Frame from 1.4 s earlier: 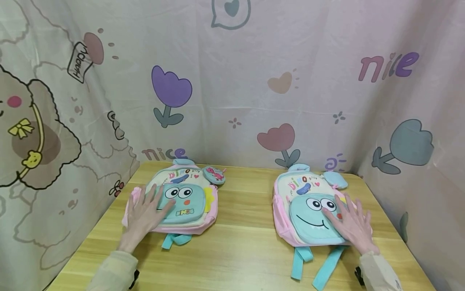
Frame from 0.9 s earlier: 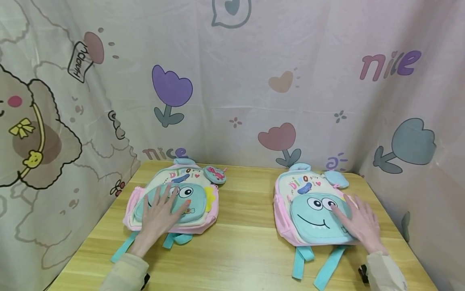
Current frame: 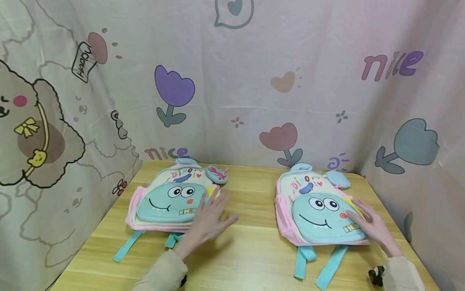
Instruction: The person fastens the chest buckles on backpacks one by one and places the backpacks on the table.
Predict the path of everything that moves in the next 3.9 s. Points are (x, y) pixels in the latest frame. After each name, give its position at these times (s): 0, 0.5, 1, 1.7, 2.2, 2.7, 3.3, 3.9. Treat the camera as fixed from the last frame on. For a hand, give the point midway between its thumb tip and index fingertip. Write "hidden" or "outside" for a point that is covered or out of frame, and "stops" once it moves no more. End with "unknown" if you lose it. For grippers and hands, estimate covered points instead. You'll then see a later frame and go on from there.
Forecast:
pink and teal dinosaur backpack: (317, 209) (317, 209) (316, 209) (305, 207) (298, 206) stops
left hand: (230, 206) (265, 215) (283, 222) (277, 222) (268, 220) (264, 219) (271, 219) (272, 218)
right hand: (350, 207) (351, 209) (347, 211) (336, 212) (329, 214) (330, 213) (333, 213) (333, 207)

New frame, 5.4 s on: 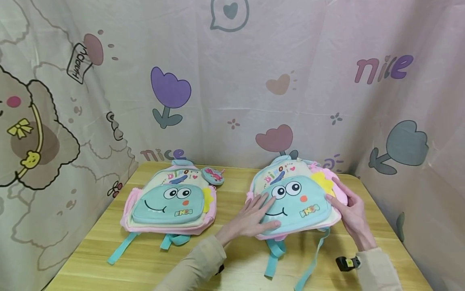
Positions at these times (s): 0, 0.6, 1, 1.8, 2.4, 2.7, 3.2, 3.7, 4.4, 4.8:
pink and teal dinosaur backpack: (294, 197) (302, 193) (308, 189) (300, 187) (293, 187) (290, 188) (283, 188) (279, 189) (272, 190) (269, 191)
right hand: (328, 188) (331, 176) (332, 166) (306, 165) (298, 167) (293, 169) (285, 170) (277, 178) (272, 189) (274, 197)

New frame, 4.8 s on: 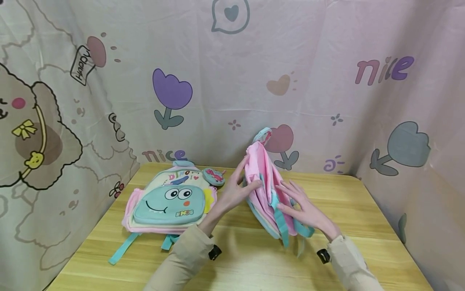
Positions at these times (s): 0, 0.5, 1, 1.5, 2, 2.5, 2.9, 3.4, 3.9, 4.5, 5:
pink and teal dinosaur backpack: (270, 192) (273, 193) (279, 196) (285, 200) (291, 204) (294, 207) stops
left hand: (251, 168) (249, 171) (251, 176) (254, 185) (256, 196) (258, 209) (257, 212) (282, 216) (288, 220) (287, 221) (288, 216)
right hand: (275, 198) (285, 203) (295, 207) (308, 208) (314, 210) (316, 214) (313, 216) (311, 217) stops

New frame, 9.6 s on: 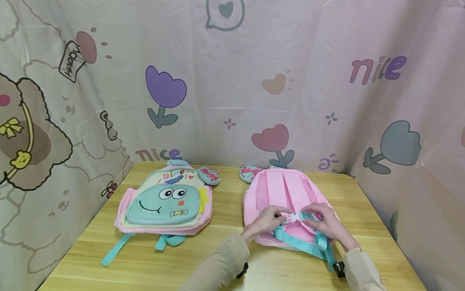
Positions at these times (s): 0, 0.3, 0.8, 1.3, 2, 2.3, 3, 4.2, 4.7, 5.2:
left hand: (287, 218) (287, 219) (286, 220) (287, 220) (288, 219) (287, 220) (275, 223) (187, 208) (153, 210) (143, 214)
right hand: (299, 220) (298, 220) (297, 221) (297, 221) (297, 221) (297, 220) (295, 202) (236, 209) (216, 213) (205, 212)

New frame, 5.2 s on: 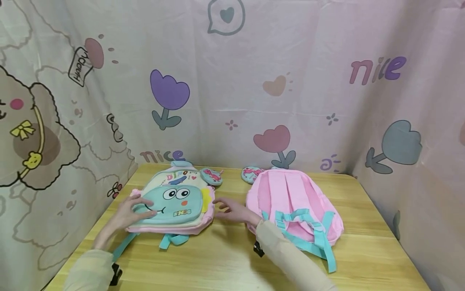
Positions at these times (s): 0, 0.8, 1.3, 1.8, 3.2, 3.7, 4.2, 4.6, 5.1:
pink and teal dinosaur backpack: (172, 200) (185, 203) (186, 201) (188, 198) (199, 190) (208, 181) (209, 178) (199, 179) (183, 182)
left hand: (147, 213) (159, 211) (161, 207) (164, 204) (183, 187) (187, 175) (189, 169) (178, 155) (162, 145)
right hand: (208, 211) (209, 215) (211, 210) (214, 200) (215, 181) (212, 163) (206, 150) (199, 142) (181, 147)

